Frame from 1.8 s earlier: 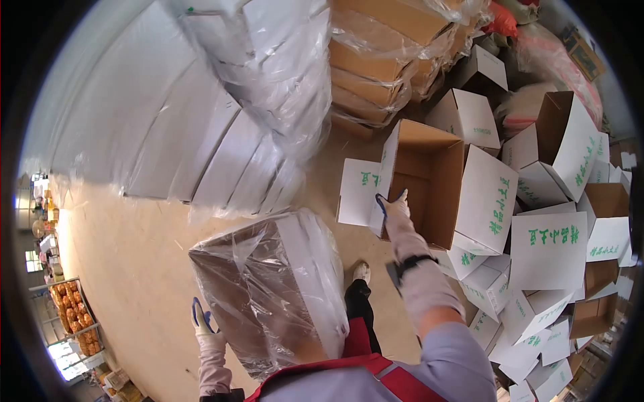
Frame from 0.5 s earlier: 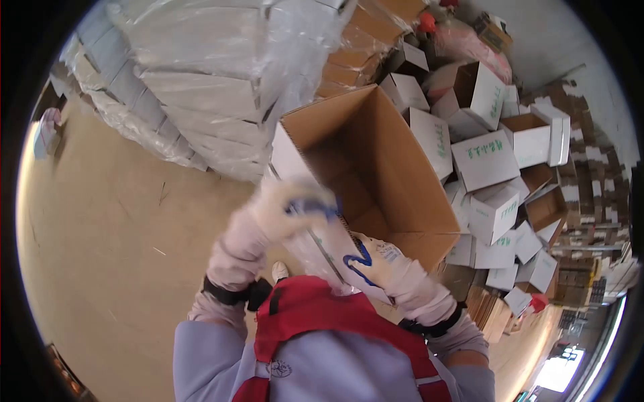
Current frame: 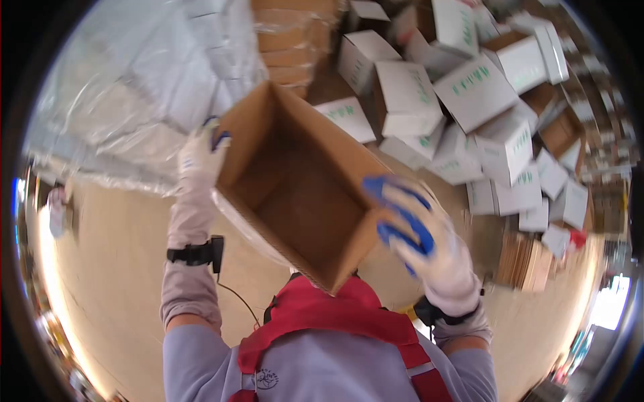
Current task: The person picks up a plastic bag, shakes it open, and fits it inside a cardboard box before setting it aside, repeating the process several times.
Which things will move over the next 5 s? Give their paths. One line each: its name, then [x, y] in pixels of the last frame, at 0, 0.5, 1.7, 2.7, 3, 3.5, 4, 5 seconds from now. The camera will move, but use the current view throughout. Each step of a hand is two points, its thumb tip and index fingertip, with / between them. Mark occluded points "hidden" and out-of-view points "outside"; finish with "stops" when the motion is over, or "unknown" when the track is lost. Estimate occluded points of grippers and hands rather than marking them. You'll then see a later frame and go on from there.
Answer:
clear plastic bag: hidden [504, 346] [450, 331] [419, 318] [431, 316] [459, 251] [283, 164] [260, 169]
left hand: [225, 137]/[213, 120] [282, 159]/[273, 128] [452, 295]/[443, 305] [426, 296]/[430, 296] [449, 295]/[453, 288] [456, 317]/[465, 261] [109, 228]/[104, 208] [175, 207]/[181, 201]
right hand: [390, 232]/[381, 190] [463, 386]/[469, 377] [437, 348]/[440, 347] [412, 342]/[415, 336] [467, 313]/[463, 307] [549, 247]/[543, 238] [483, 150]/[481, 120] [295, 69]/[292, 73]

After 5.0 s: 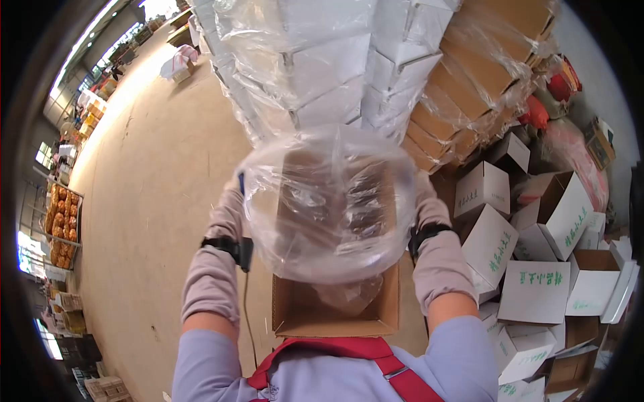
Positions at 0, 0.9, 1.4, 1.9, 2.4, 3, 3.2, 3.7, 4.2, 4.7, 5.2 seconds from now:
white cardboard box with green lettering: [335, 246] [335, 246] [335, 246] [334, 226] [281, 231] [211, 172] [211, 172] hidden hidden hidden hidden
clear plastic bag: [330, 206] [342, 237] [338, 224] [344, 225] [299, 237] [200, 161] [200, 161] hidden hidden hidden hidden
white cardboard box with green lettering: [533, 291] [533, 291] [533, 291] [533, 291] [533, 291] [533, 291] [533, 291] [532, 296] [479, 339] [472, 292] [475, 270]
white cardboard box with green lettering: [486, 246] [486, 246] [486, 246] [486, 246] [486, 246] [486, 246] [486, 246] [486, 246] [511, 245] [509, 235] outside
left hand: [245, 175]/[253, 175] [227, 299]/[237, 293] [256, 315]/[268, 314] [236, 253]/[221, 231] [204, 233]/[204, 221] [199, 201]/[194, 186] [320, 252]/[322, 238] [465, 230]/[462, 225] [482, 232]/[478, 230] [463, 238]/[471, 224] [491, 329]/[499, 327]
right hand: [414, 163]/[411, 163] [401, 312]/[393, 298] [386, 288]/[370, 282] [409, 272]/[400, 263] [339, 241]/[346, 228] [420, 310]/[415, 310] [485, 322]/[484, 323] [528, 310]/[526, 310] [489, 344]/[487, 344] [489, 274]/[490, 278] [359, 391]/[358, 388]

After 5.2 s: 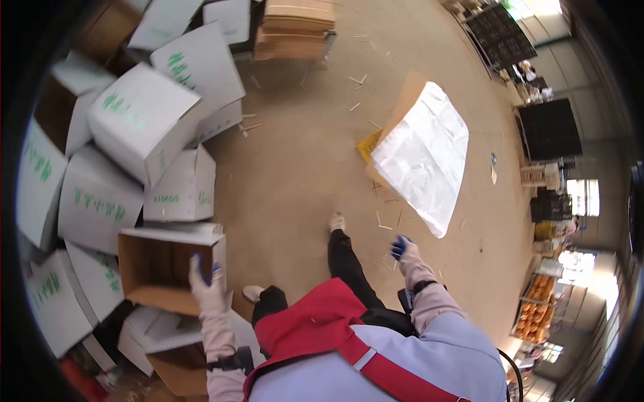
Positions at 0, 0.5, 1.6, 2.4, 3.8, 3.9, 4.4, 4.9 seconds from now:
pile of plastic bags on a cardboard sheet: [423, 153] [425, 142] [407, 116] [413, 107] [399, 78] stops
yellow plastic crate: [370, 149] hidden [461, 153] hidden [340, 111] stops
left hand: [219, 271]/[199, 259] [384, 149]/[362, 137] [321, 101]/[315, 93] [376, 82]/[362, 71] [376, 101]/[360, 92] [396, 77]/[381, 70] [392, 67]/[390, 64] [347, 79]/[347, 77]
right hand: [398, 236]/[395, 237] [458, 207]/[452, 209] [446, 172]/[441, 169] [449, 142]/[441, 141] [404, 43]/[401, 44] [403, 39]/[399, 41] [389, 52]/[384, 52] [442, 52]/[441, 54]

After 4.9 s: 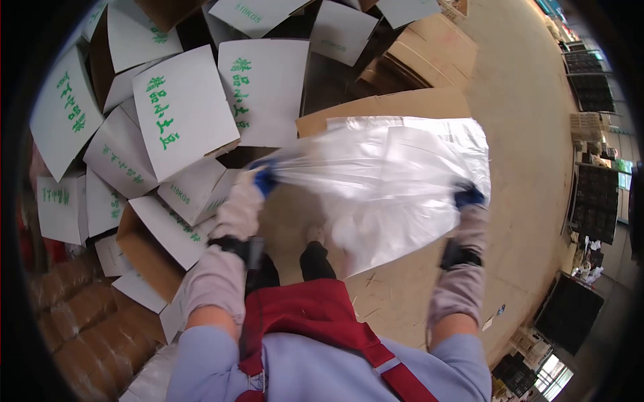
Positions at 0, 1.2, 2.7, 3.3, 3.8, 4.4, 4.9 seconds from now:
clear plastic bag: [352, 186] [160, 287] [134, 314] [134, 331] [129, 281] [132, 256] [160, 234]
clear plastic bag: [428, 166] [430, 117] hidden hidden hidden [348, 121] [348, 121]
left hand: [262, 172]/[266, 169] [148, 315]/[148, 300] [135, 367]/[122, 352] [126, 374]/[125, 368] [113, 312]/[113, 310] [120, 272]/[127, 271] [157, 262]/[161, 263]
right hand: [463, 190]/[460, 191] [374, 179]/[377, 175] [107, 282]/[111, 284] [115, 277]/[103, 264] [120, 198]/[122, 195] [133, 194]/[139, 199] [176, 204]/[182, 197]

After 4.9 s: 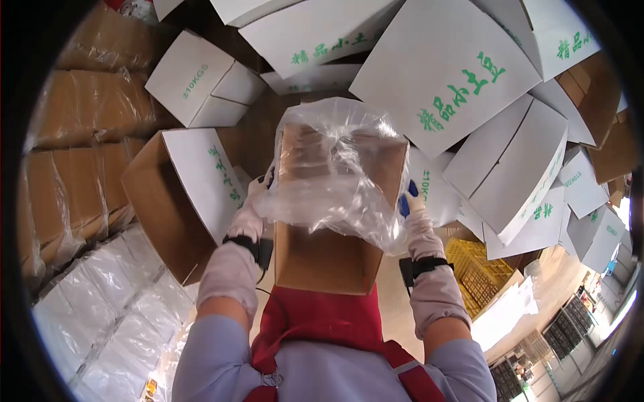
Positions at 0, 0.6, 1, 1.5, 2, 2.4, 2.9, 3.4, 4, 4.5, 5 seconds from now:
white cardboard box with green lettering: [335, 209] [335, 209] [335, 209] [335, 209] [335, 209] [318, 193] [265, 168] [261, 196] [253, 219] [422, 341] [418, 279]
white cardboard box with green lettering: [184, 201] [184, 201] [184, 201] [191, 200] [302, 62] [496, 254] [343, 293] [350, 252] [370, 246] [348, 317] [368, 297]
clear plastic bag: [337, 176] [335, 179] [286, 196] [286, 196] [286, 196] [325, 191] [258, 183] [261, 202] [251, 227] [379, 263] [417, 272]
left hand: [269, 178]/[267, 179] [289, 229]/[286, 225] [277, 289]/[266, 280] [261, 325]/[251, 314] [209, 240]/[204, 221] [286, 206]/[290, 198] [292, 227]/[297, 213] [283, 250]/[288, 229] [303, 259]/[253, 213] [301, 337]/[292, 320] [342, 303]/[338, 293]
right hand: [401, 185]/[407, 182] [382, 238]/[384, 237] [321, 241]/[317, 220] [163, 243]/[167, 229] outside outside/[512, 396] [380, 400]/[389, 380] [353, 326]/[365, 313] [435, 282]/[469, 254] [402, 358]/[417, 338] [441, 355]/[449, 345]

